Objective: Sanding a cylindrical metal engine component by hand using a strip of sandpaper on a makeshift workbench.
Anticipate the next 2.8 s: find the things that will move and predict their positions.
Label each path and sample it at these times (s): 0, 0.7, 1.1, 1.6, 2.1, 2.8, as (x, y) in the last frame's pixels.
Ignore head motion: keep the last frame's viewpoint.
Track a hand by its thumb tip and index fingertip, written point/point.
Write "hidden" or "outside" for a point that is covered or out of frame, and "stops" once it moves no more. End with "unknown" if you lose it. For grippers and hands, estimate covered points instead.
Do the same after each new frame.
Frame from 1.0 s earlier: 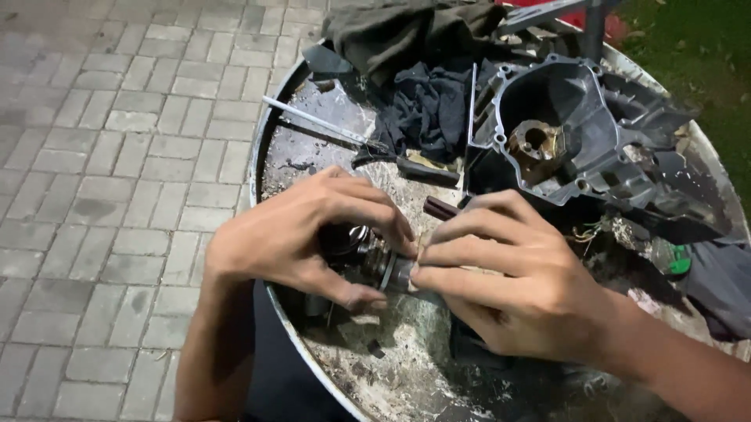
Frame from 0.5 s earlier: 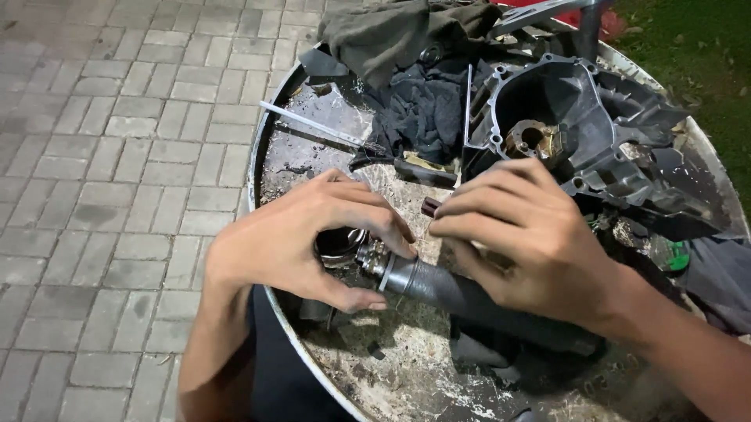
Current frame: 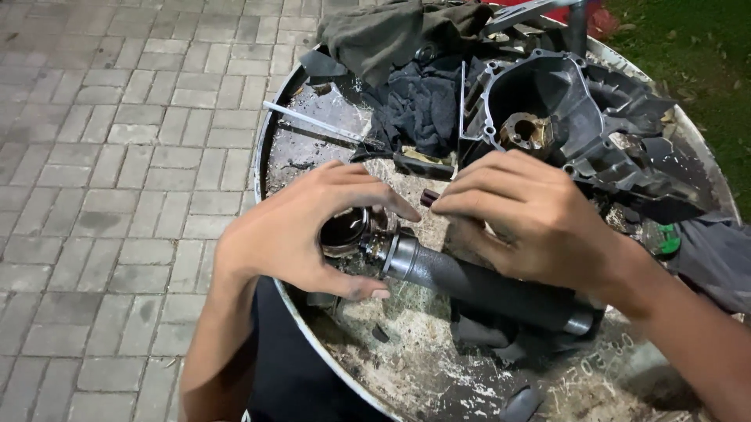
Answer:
dark cylindrical metal component with silver end: (476, 285) (475, 282) (471, 282) (469, 282) (468, 271) (465, 270)
left hand: (386, 295)/(415, 226) (385, 299)/(401, 223) (388, 298)/(396, 224) (385, 296)/(395, 222) (368, 276)/(398, 214) (359, 232)/(384, 228)
right hand: (450, 224)/(439, 217) (428, 294)/(428, 257) (430, 287)/(431, 248) (435, 283)/(430, 241) (440, 288)/(432, 228) (442, 290)/(431, 234)

